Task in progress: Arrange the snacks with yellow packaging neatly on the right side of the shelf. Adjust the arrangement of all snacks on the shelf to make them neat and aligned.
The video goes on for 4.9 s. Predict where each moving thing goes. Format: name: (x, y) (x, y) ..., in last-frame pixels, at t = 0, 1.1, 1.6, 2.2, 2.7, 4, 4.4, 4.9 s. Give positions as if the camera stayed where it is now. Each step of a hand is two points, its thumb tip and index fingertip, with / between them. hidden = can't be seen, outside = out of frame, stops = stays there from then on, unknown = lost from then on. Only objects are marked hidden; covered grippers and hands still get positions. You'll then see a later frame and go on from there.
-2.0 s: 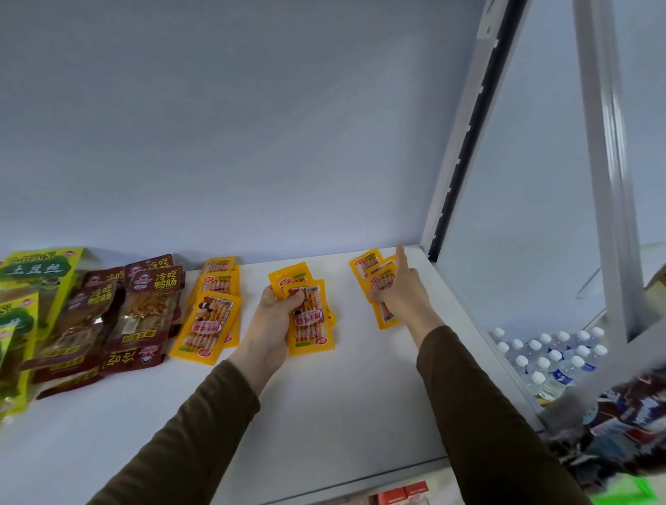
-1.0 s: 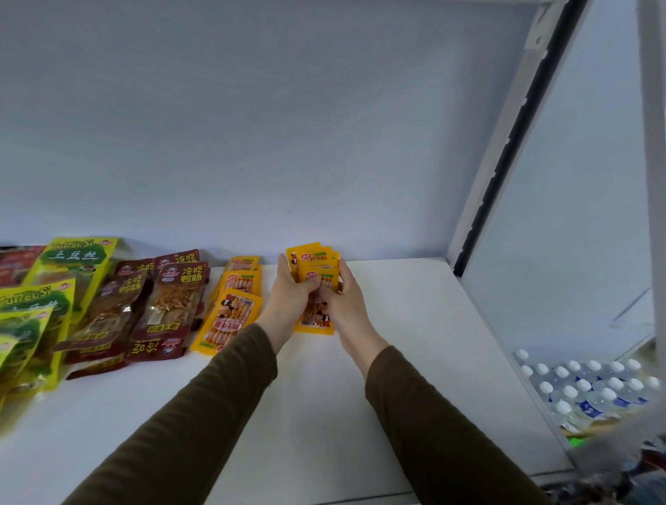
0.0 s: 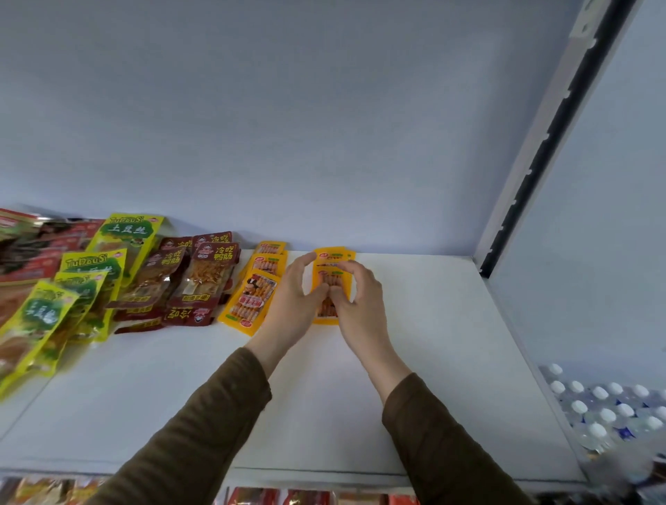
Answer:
bunch of small yellow snack packets: (333, 273) (171, 313) hidden hidden hidden hidden hidden hidden
bunch of small yellow snack packets: (330, 292) (183, 331) hidden hidden hidden hidden hidden hidden
left hand: (323, 281)/(315, 252) outside outside outside outside outside outside outside
right hand: (338, 287)/(334, 264) outside outside outside outside outside outside outside

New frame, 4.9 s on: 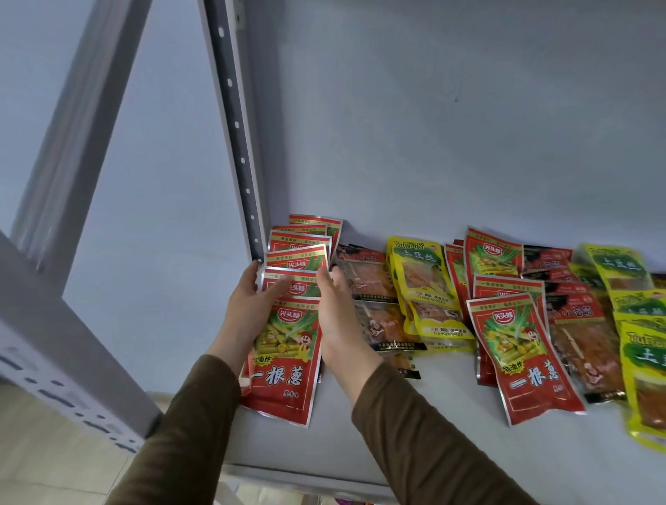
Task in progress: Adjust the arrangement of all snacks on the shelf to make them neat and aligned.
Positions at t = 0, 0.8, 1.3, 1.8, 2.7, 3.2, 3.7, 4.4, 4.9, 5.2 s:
stack of red and green snack packets: (288, 328) (291, 321) (288, 328) (283, 335) (284, 333) (283, 334) (280, 343) (281, 331) stops
clear snack packets with red-black tops: (375, 304) (375, 304) (375, 304) (375, 304) (375, 304) (375, 304) (375, 304) (378, 318) (380, 309) (376, 305)
left hand: (289, 275)/(264, 260) (289, 247)/(284, 245) (243, 244)/(260, 256) (238, 271)/(245, 272) (261, 233)/(291, 264) (237, 261)/(246, 262) (262, 320)/(268, 310) (378, 277)/(390, 267) (371, 266)/(384, 288) (363, 268)/(385, 272)
right hand: (321, 265)/(324, 263) (325, 239)/(320, 247) (337, 245)/(308, 262) (341, 276)/(310, 284) (341, 239)/(305, 256) (350, 255)/(314, 264) (310, 307)/(311, 297) (395, 251)/(379, 260) (411, 245)/(400, 269) (399, 258)/(407, 258)

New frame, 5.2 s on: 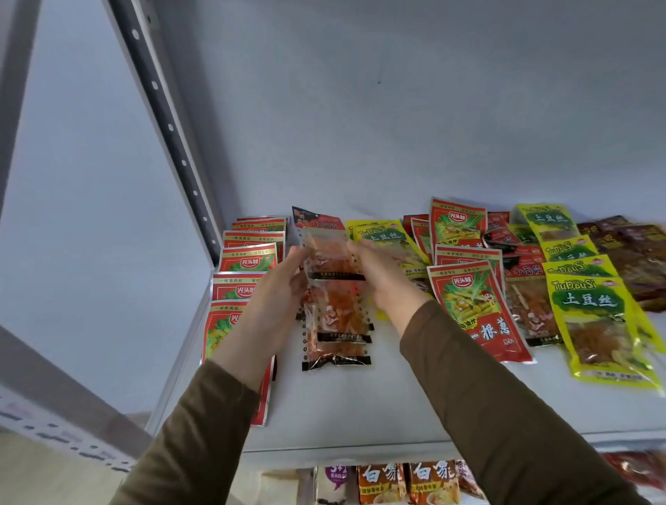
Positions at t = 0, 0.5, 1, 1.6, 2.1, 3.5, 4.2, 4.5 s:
clear snack packets with red-black tops: (333, 286) (335, 290) (345, 294) (336, 325) (337, 327) (327, 320) stops
left hand: (309, 251)/(331, 252) (303, 263)/(317, 260) (308, 271)/(311, 256) (316, 314)/(305, 263) (377, 358)/(349, 301) (357, 336)/(324, 279) (332, 329)/(307, 280) (336, 351)/(309, 297)
right hand: (348, 239)/(359, 238) (352, 250)/(361, 224) (378, 273)/(379, 244) (336, 286)/(353, 256) (336, 240)/(337, 255) (347, 227)/(345, 245) (369, 266)/(354, 267) (357, 278)/(335, 282)

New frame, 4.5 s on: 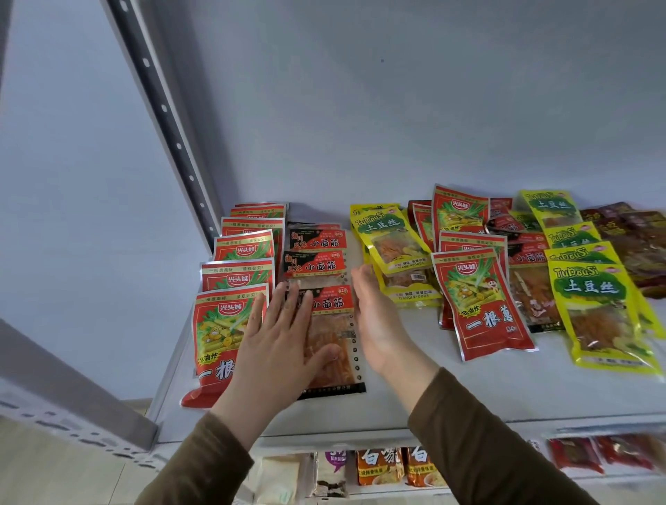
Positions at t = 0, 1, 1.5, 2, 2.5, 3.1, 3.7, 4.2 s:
clear snack packets with red-black tops: (325, 308) (313, 300) stops
yellow-green potato snack packets: (396, 253) (392, 251) (394, 254) (400, 273) (392, 273) stops
red and green snack packet: (482, 303) (482, 303) (519, 310) (538, 279) stops
left hand: (338, 338)/(310, 284) (408, 282)/(388, 236) (407, 307)/(402, 257) (426, 346)/(420, 299) (424, 315)/(410, 269) (429, 321)/(407, 268) stops
right hand: (359, 265)/(337, 269) (409, 221)/(404, 220) (432, 209)/(428, 216) (414, 220)/(409, 223) (402, 207)/(399, 214) (391, 201)/(398, 214) (389, 222)/(393, 218) (385, 221)/(384, 219)

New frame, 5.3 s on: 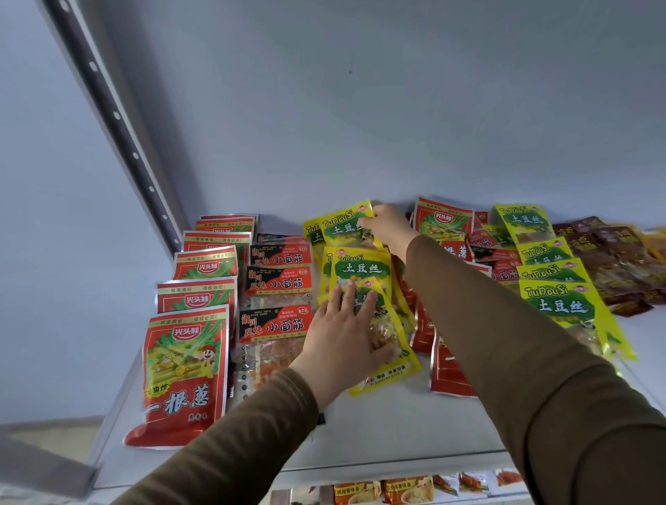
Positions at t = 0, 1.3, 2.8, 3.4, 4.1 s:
yellow-green potato snack packets: (359, 294) (363, 300) (365, 310) (360, 309) (355, 310)
left hand: (399, 343)/(374, 285) (407, 351)/(377, 283) (392, 345)/(381, 299) (396, 351)/(377, 299) (392, 355)/(375, 299)
right hand: (359, 219)/(364, 221) (361, 254)/(351, 236) (389, 244)/(391, 242) (382, 243)/(379, 247) (368, 240)/(368, 243)

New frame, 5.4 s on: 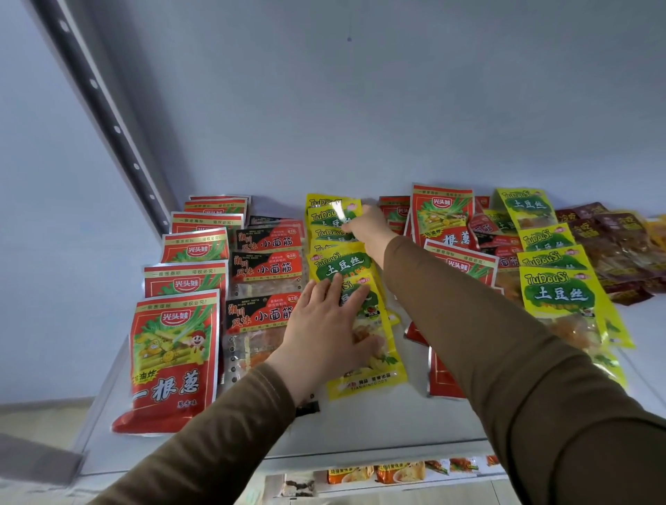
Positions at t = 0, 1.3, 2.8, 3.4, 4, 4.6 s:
red and green snack packet: (447, 370) (447, 370) (447, 370) (469, 344) (447, 339) (462, 322)
red and green snack packet: (443, 218) (443, 218) (443, 218) (443, 218) (448, 218) (503, 211)
left hand: (383, 332)/(369, 276) (380, 361)/(366, 299) (369, 360)/(363, 306) (483, 366)/(465, 307) (515, 327)/(488, 284) (468, 291)/(448, 267)
right hand: (341, 229)/(357, 214) (364, 280)/(373, 261) (368, 257)/(377, 250) (513, 238)/(505, 232) (466, 218)/(454, 203) (524, 204)/(524, 179)

